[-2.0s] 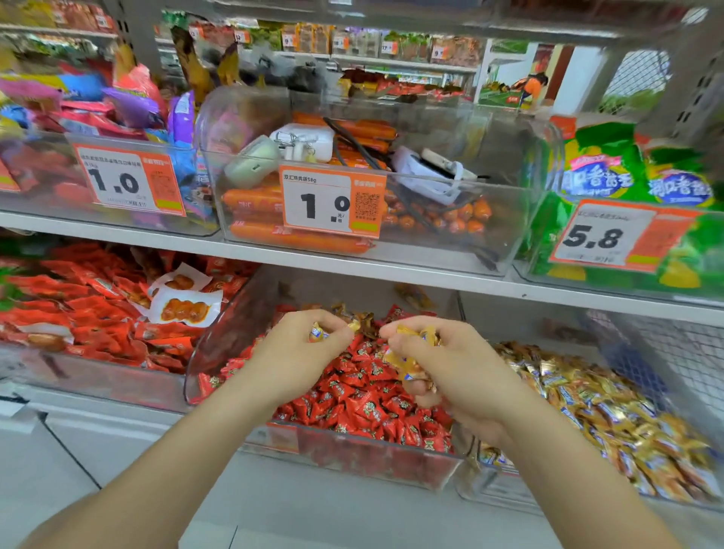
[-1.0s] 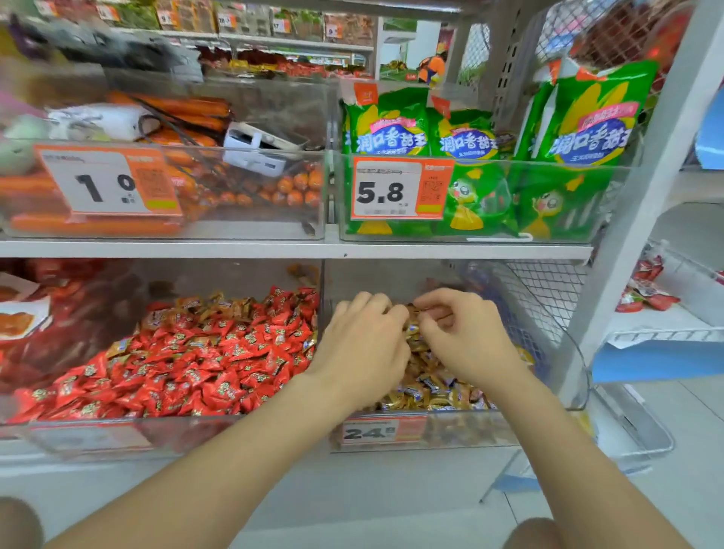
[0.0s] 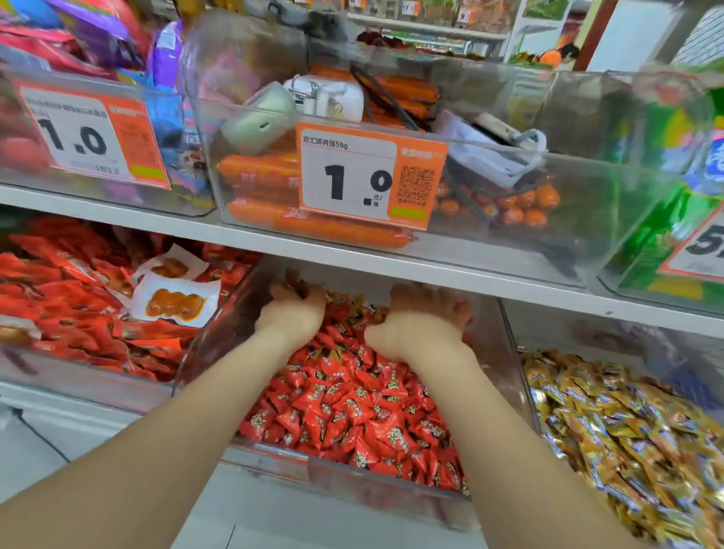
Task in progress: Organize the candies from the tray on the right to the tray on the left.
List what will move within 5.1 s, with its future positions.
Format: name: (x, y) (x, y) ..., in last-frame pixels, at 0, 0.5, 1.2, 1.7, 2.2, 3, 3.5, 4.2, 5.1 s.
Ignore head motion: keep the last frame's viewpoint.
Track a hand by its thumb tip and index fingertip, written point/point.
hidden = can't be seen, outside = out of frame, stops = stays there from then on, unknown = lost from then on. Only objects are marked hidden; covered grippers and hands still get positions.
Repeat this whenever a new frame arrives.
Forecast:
scoop of red and gold candies: (353, 311) (355, 300) (383, 375) (347, 391) (357, 369) hidden hidden hidden hidden
handful of gold-wrapped candies: hidden hidden hidden hidden hidden (348, 370) (336, 350) (324, 396) (329, 354)
left hand: (316, 285)/(282, 295) (337, 287)/(345, 303) (379, 407)/(366, 357) (358, 455)/(329, 361) (347, 420)/(347, 337) (362, 385)/(367, 364) (349, 360)/(368, 352) (344, 428)/(335, 398) (345, 363)/(320, 358)
right hand: (372, 325)/(390, 310) (360, 348)/(358, 334) (373, 441)/(365, 334) (374, 468)/(335, 349) (376, 431)/(357, 312) (382, 440)/(364, 437) (421, 353)/(408, 349) (403, 389)/(398, 387) (342, 339)/(355, 348)

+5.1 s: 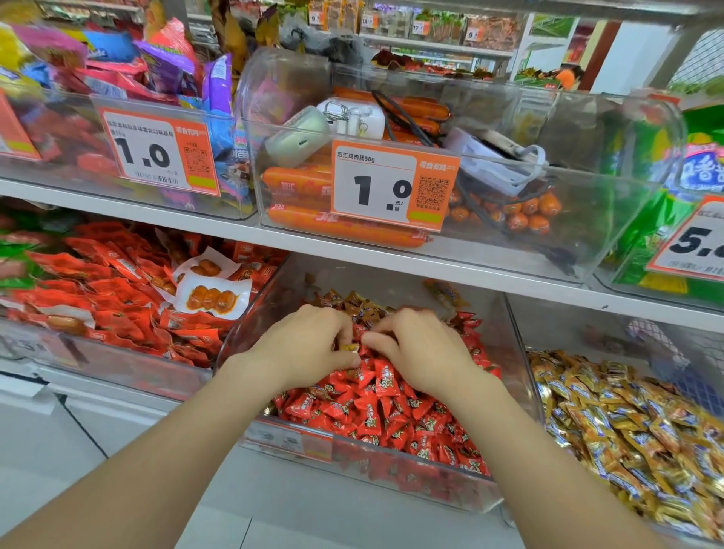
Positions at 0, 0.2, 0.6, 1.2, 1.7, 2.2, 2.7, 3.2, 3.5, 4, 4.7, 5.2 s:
handful of gold-wrapped candies: (348, 348) (348, 340) (348, 326) (347, 306) (319, 315) (321, 349) (341, 326) (317, 326) hidden hidden hidden hidden
handful of gold-wrapped candies: hidden hidden hidden (407, 305) (411, 333) (403, 332) (395, 331) (382, 334) (361, 374) (399, 325) (373, 336) (357, 343)
left hand: (363, 355)/(340, 351) (341, 316)/(325, 325) (326, 313)/(334, 320) (346, 311)/(336, 320) (324, 316)/(318, 333) (327, 351)/(318, 356) (324, 310)/(307, 331) (316, 313)/(335, 316) (307, 312)/(287, 332) (317, 375)/(288, 375) (310, 317)/(303, 315) (321, 324)/(318, 322)
right hand: (361, 334)/(372, 343) (373, 337)/(416, 363) (366, 329)/(366, 301) (398, 304)/(387, 310) (395, 310)/(382, 317) (378, 336)/(406, 353) (382, 329)/(404, 345) (346, 328)/(357, 353) (324, 402)/(324, 379) (380, 316)/(410, 351) (386, 333)/(378, 329) (339, 351)/(356, 362)

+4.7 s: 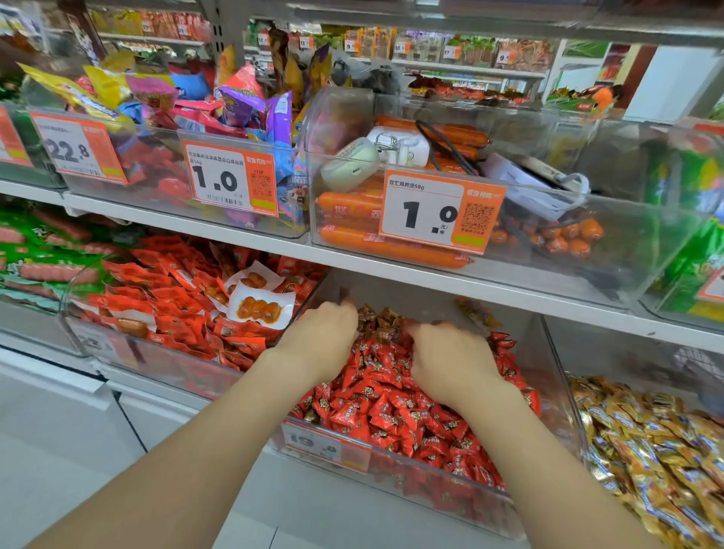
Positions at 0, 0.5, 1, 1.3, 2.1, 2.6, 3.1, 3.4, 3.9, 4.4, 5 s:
handful of gold-wrapped candies: hidden hidden hidden hidden (394, 297) (523, 394) (681, 445) hidden hidden hidden hidden
handful of gold-wrapped candies: (409, 352) (393, 358) (421, 341) (435, 341) (477, 341) (616, 401) outside hidden hidden hidden hidden
scoop of gold and red candies: hidden hidden hidden hidden hidden hidden hidden hidden hidden (400, 320) (421, 331)
left hand: (348, 331)/(341, 328) (357, 338)/(355, 336) (392, 305)/(373, 317) (394, 312)/(382, 312) (401, 302)/(392, 302) (545, 380)/(534, 402) (706, 487)/(674, 428) (692, 434)/(674, 432) (387, 327)/(343, 325) (384, 297)/(363, 310) (420, 285)/(418, 283)
right hand: (421, 350)/(413, 346) (375, 365)/(390, 377) (419, 337)/(420, 357) (437, 327)/(444, 359) (454, 331)/(468, 362) (624, 382)/(620, 409) outside/(716, 425) (710, 436)/(670, 417) (448, 347)/(457, 345) (392, 351)/(406, 333) (409, 373)/(410, 315)

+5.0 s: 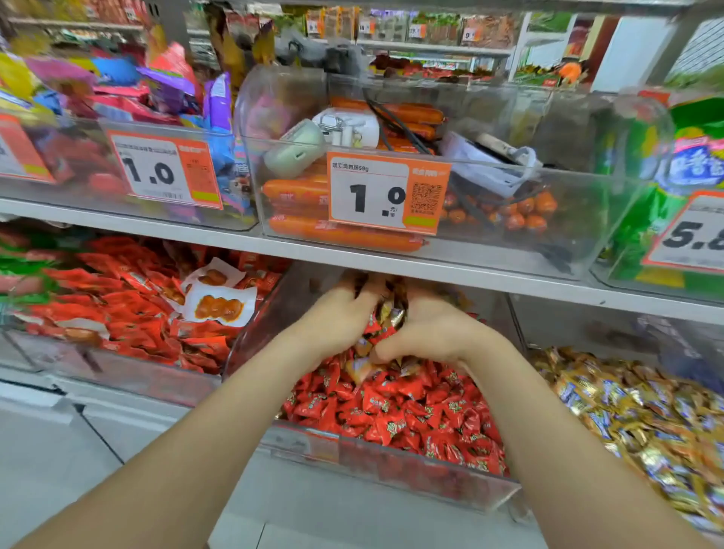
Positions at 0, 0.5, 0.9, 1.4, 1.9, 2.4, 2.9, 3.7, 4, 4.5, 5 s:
scoop of gold and red candies: (387, 317) (387, 385) (379, 375) (389, 381) hidden hidden hidden hidden hidden hidden hidden
handful of gold-wrapped candies: hidden hidden hidden hidden (371, 337) (370, 328) (361, 338) (348, 355) (351, 340) (344, 339) (346, 374)
handful of gold-wrapped candies: hidden hidden hidden hidden (421, 347) (439, 345) (456, 348) (425, 387) (432, 368) (437, 372) (450, 391)
left hand: (382, 270)/(382, 269) (390, 419)/(378, 344) (380, 400)/(376, 332) (382, 415)/(395, 354) (379, 351)/(377, 336) (363, 315)/(362, 338) (350, 326)/(368, 324) (347, 358)/(349, 351) (340, 319)/(329, 351) (350, 348)/(354, 342) (359, 404)/(338, 361)
right hand: (376, 360)/(376, 301) (381, 431)/(384, 350) (371, 417)/(377, 340) (375, 421)/(387, 364) (434, 345)/(406, 337) (431, 327)/(432, 339) (441, 319)/(423, 346) (409, 423)/(412, 377) (420, 375)/(410, 358) (416, 385)/(407, 372) (412, 400)/(429, 414)

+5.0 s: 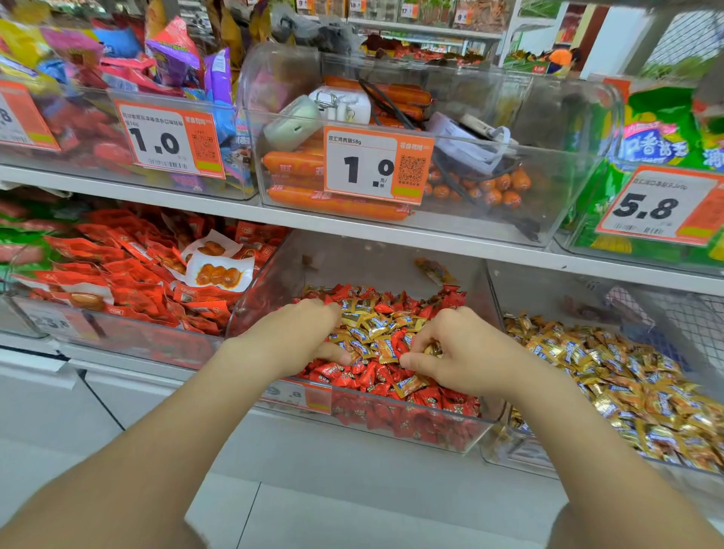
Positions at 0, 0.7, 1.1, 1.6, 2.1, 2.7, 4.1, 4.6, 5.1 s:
handful of gold-wrapped candies: (338, 337) (342, 312) (339, 316) (336, 320) (371, 321) (508, 340) hidden hidden hidden
handful of gold-wrapped candies: (431, 349) (408, 320) (376, 323) (380, 328) (426, 321) (577, 371) hidden hidden hidden
handful of gold-wrapped candies: hidden hidden hidden hidden hidden hidden (366, 310) (355, 304) (346, 292)
handful of gold-wrapped candies: hidden hidden hidden hidden hidden hidden (387, 318) (393, 312) (413, 330)
left hand: (350, 363)/(330, 327) (358, 310)/(331, 324) (347, 357)/(346, 345) (346, 326)/(337, 316) (366, 357)/(359, 343) (533, 348)/(527, 348) (369, 337)/(356, 314) (362, 313)/(368, 305) (346, 283)/(343, 287)
right hand: (398, 356)/(412, 369) (399, 327)/(401, 328) (368, 328)/(370, 313) (367, 334)/(374, 324) (403, 314)/(404, 311) (573, 383)/(560, 355) (373, 335)/(392, 297) (395, 316)/(385, 269) (398, 316)/(402, 272)

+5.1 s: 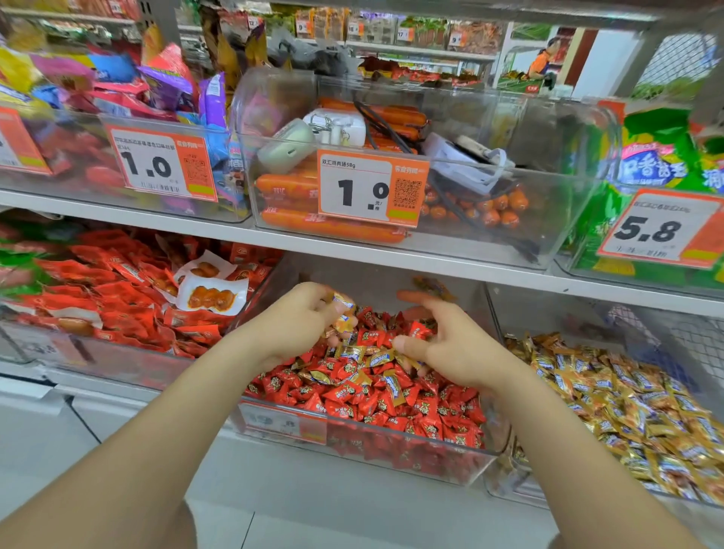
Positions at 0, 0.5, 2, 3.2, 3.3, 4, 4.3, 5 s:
handful of gold-wrapped candies: (343, 314) (328, 340) (306, 352) (303, 341) (304, 326) hidden hidden hidden
handful of gold-wrapped candies: (412, 353) hidden hidden hidden hidden (382, 363) (390, 332) (388, 338)
left hand: (342, 305)/(340, 309) (345, 294)/(338, 325) (332, 380)/(333, 377) (315, 341)/(304, 361) (316, 319)/(304, 347) (306, 359)/(295, 352) (319, 326)/(308, 343) (358, 343)/(349, 328)
right hand: (396, 339)/(400, 293) (440, 333)/(410, 337) (369, 349)/(391, 366) (391, 348)/(419, 370) (374, 340)/(413, 367) (355, 385)/(367, 385) (384, 332)/(392, 336) (368, 344)/(374, 350)

